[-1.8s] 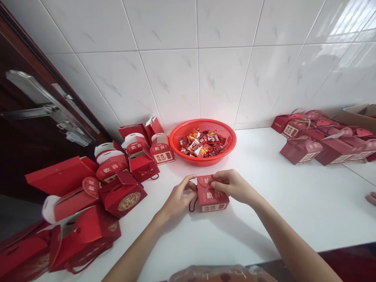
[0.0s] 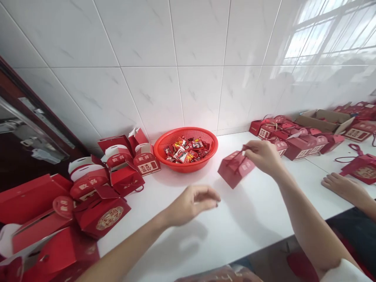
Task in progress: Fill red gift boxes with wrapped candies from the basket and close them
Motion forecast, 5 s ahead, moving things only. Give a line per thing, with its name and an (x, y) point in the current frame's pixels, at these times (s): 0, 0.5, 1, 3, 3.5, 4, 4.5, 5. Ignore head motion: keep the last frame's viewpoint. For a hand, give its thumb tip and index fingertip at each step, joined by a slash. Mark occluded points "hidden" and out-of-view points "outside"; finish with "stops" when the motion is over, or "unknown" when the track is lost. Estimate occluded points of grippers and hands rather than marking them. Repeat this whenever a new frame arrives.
red gift box with gold characters: (236, 168) (296, 165) (285, 160) (280, 158) stops
red gift box with white interior: (65, 257) (65, 257) (65, 257) (65, 257) (125, 225) (164, 204) (192, 190) (198, 189)
left hand: (217, 203)/(219, 202) (190, 226)/(193, 232) (216, 244)/(222, 247) unknown
right hand: (248, 152)/(244, 154) (305, 148)/(301, 149) (290, 141)/(291, 138) (197, 197)/(194, 205) (198, 198)/(195, 204) (198, 197)/(194, 204) (204, 177)/(198, 175) (200, 190)/(201, 172)

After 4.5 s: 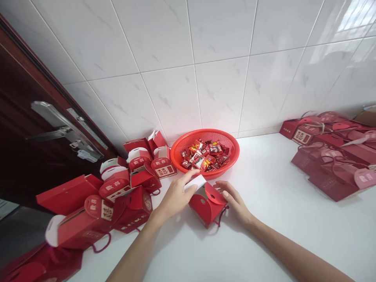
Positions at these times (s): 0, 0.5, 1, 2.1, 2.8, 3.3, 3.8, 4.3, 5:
red gift box with white interior: (208, 204) (214, 204) (215, 207) (215, 213) (211, 204) (209, 201) stops
left hand: (195, 184)/(200, 172) (209, 188)/(212, 184) (202, 218)/(208, 182) (201, 228)/(201, 188) (198, 217)/(195, 183) (186, 190)/(190, 181) (202, 155)/(203, 153) (203, 159)/(205, 153) (210, 165)/(215, 157)
right hand: (222, 191)/(215, 185) (217, 206)/(219, 184) (235, 187)/(226, 180) (231, 227)/(215, 192) (229, 208)/(223, 173) (232, 186)/(219, 178) (227, 183)/(219, 185) (223, 186)/(217, 189) (222, 186)/(216, 189)

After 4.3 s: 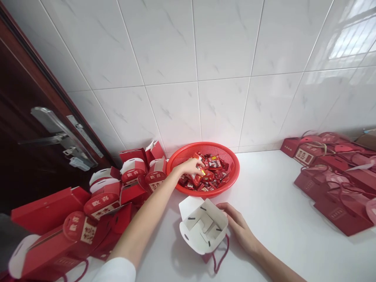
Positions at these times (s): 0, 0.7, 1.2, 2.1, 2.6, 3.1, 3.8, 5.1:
left hand: (201, 175)/(204, 169) (208, 182)/(214, 173) (207, 171)/(207, 171) (213, 181)/(218, 177) (208, 189)/(213, 181) (203, 168)/(211, 166) (227, 168)/(216, 174) unknown
right hand: (221, 210)/(215, 213) (221, 211)/(214, 212) (220, 213)/(214, 213) (220, 213)/(214, 213) (220, 213)/(214, 213) (220, 213)/(213, 213) (226, 206)/(220, 207) unknown

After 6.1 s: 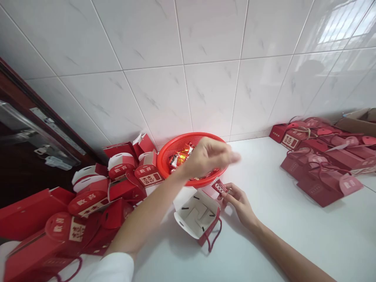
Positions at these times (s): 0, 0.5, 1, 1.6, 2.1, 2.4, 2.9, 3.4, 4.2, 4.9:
bunch of red wrapped candies: (220, 188) (228, 190) (226, 187) (225, 187) (227, 186) (227, 186) (228, 186) (234, 184) (232, 185) (247, 179)
red and gold candy packet: hidden hidden hidden hidden (220, 154) (215, 154) (218, 159) (239, 164) (237, 167) (229, 165)
left hand: (245, 155)/(217, 172) (208, 154)/(208, 146) (208, 157)/(208, 155) (212, 156)/(213, 156) (218, 151)/(217, 156) (215, 152)/(212, 157) (220, 158)/(215, 161) (235, 162)/(235, 167) (235, 166)/(234, 169) (228, 165)/(224, 162)
right hand: (221, 192)/(220, 192) (223, 194)/(223, 191) (222, 189)/(219, 188) (221, 189)/(218, 189) (223, 186)/(219, 188) (223, 186)/(219, 188) (223, 186)/(220, 187) (233, 186)/(226, 183) (230, 187)/(228, 184) (240, 179)/(241, 178)

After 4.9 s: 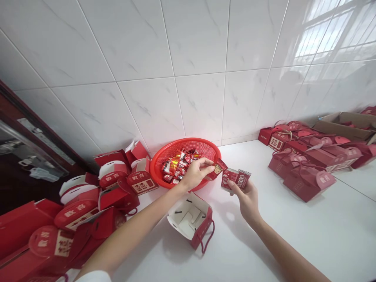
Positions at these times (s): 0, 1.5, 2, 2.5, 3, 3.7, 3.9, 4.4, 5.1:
bunch of red wrapped candies: (235, 179) (231, 174) (230, 175) (230, 183) (233, 179) (229, 183) (227, 183) (226, 185) (221, 189)
red and gold candy packet: (219, 168) (214, 179) (214, 183) (213, 189) (218, 170) (194, 155) hidden hidden hidden
left hand: (217, 167)/(214, 165) (227, 180)/(217, 184) (223, 178)/(223, 182) (224, 190)/(213, 190) (222, 178)/(223, 166) (191, 159)/(196, 159) (179, 173)/(188, 174) (178, 176)/(188, 173) (201, 171)/(200, 173)
right hand: (229, 180)/(230, 179) (231, 177)/(230, 179) (233, 176)/(234, 182) (228, 182)/(224, 184) (232, 178)/(228, 175) (228, 180)/(226, 179) (226, 182)/(224, 179) (223, 185)/(223, 182) (218, 189)/(218, 186)

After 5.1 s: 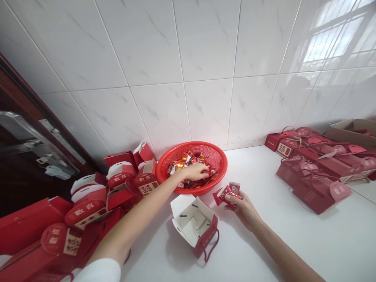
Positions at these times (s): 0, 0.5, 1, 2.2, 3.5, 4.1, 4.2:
left hand: (207, 176)/(206, 178) (196, 168)/(197, 167) (194, 170)/(192, 166) (206, 177)/(201, 177) (200, 175)/(198, 174) (200, 179)/(202, 175) (200, 179)/(202, 172)

